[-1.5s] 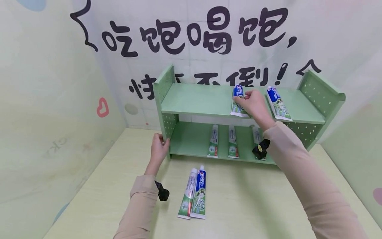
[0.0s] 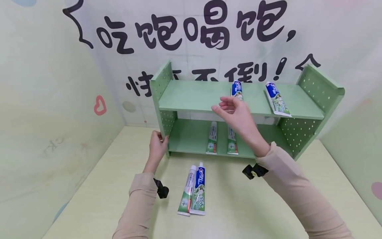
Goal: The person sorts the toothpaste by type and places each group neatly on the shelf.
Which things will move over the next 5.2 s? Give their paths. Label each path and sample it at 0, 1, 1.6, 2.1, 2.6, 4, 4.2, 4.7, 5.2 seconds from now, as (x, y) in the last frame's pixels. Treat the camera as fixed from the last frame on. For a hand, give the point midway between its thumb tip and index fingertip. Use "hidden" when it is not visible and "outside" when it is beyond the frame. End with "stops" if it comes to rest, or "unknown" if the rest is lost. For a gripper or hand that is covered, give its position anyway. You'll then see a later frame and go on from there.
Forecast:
blue and green Crest toothpaste tube: (199, 190) (199, 190) (199, 190) (199, 190) (199, 189) (200, 189) (200, 186) (199, 178) (200, 171)
right hand: (210, 103) (198, 140) (197, 162) (197, 174) (194, 182) (194, 183) (194, 179) (192, 171) (193, 164)

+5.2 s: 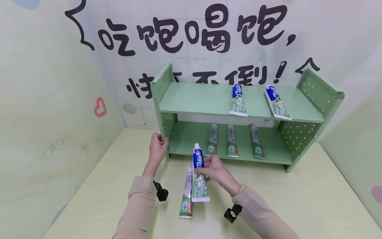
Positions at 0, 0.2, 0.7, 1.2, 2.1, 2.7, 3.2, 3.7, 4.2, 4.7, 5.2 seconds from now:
blue and green Crest toothpaste tube: (200, 173) (200, 171) (201, 165) (200, 160) (199, 147) (200, 138) (198, 128) (195, 118) (194, 104) (193, 95) (190, 92)
right hand: (193, 166) (194, 163) (194, 157) (194, 153) (194, 140) (193, 131) (193, 121) (191, 111) (189, 98) (188, 89) (186, 86)

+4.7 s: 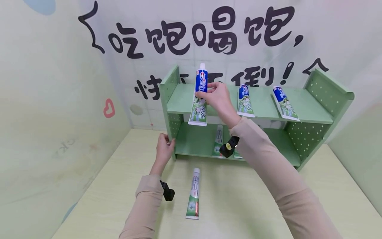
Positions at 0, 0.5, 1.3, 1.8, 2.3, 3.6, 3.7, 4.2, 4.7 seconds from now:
right hand: (195, 90) (193, 87) (196, 89) (198, 90) (195, 94) (197, 93) (197, 94) (198, 111) (197, 128)

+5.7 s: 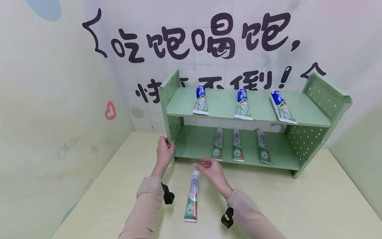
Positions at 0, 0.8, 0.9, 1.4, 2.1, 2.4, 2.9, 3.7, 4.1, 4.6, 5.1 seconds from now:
slim white and green toothpaste tube: (192, 197) (193, 197) (193, 196) (192, 197) (193, 197) (193, 198) (193, 197) (196, 179) (199, 166) (199, 154) (199, 145)
right hand: (192, 162) (186, 184) (186, 185) (184, 189) (185, 191) (185, 191) (185, 189) (188, 169) (192, 158) (193, 146) (193, 138)

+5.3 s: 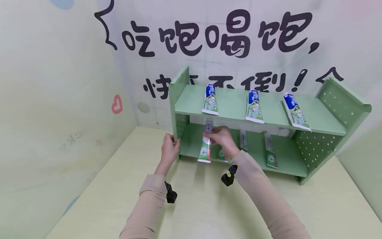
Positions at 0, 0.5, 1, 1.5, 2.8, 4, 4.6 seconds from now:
right hand: (200, 134) (201, 128) (198, 127) (196, 130) (197, 134) (200, 135) (208, 134)

